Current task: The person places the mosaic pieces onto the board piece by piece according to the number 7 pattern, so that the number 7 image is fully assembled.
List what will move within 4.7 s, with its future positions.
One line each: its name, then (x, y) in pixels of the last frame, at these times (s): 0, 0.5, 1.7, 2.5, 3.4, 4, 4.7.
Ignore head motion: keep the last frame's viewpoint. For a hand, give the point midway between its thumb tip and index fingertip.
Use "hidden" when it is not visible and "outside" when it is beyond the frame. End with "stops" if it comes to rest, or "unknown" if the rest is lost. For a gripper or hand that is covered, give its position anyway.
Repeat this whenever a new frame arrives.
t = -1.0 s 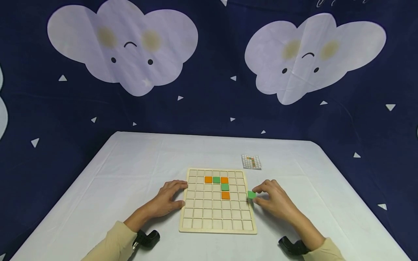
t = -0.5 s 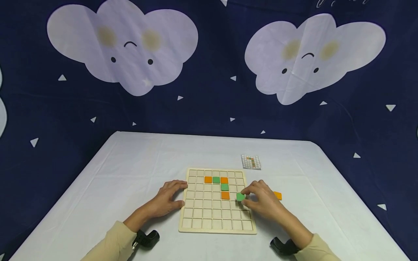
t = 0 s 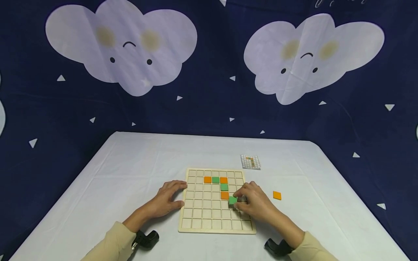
green square mosaic tile: (233, 201) (228, 203) stops
right hand: (235, 202) (230, 204) (228, 206) (228, 205) (254, 194) (265, 192) (273, 194)

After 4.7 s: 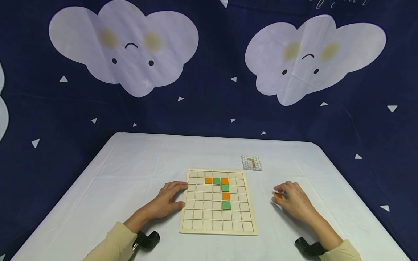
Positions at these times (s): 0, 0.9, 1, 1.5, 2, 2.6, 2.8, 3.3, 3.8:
orange square mosaic tile: (278, 196) (278, 196) (278, 196) (276, 195) (270, 193) (258, 195) (254, 197) (245, 200) (238, 204)
right hand: (275, 195) (280, 198) (280, 198) (279, 197) (273, 195) (260, 198) (256, 199) (247, 202) (240, 205)

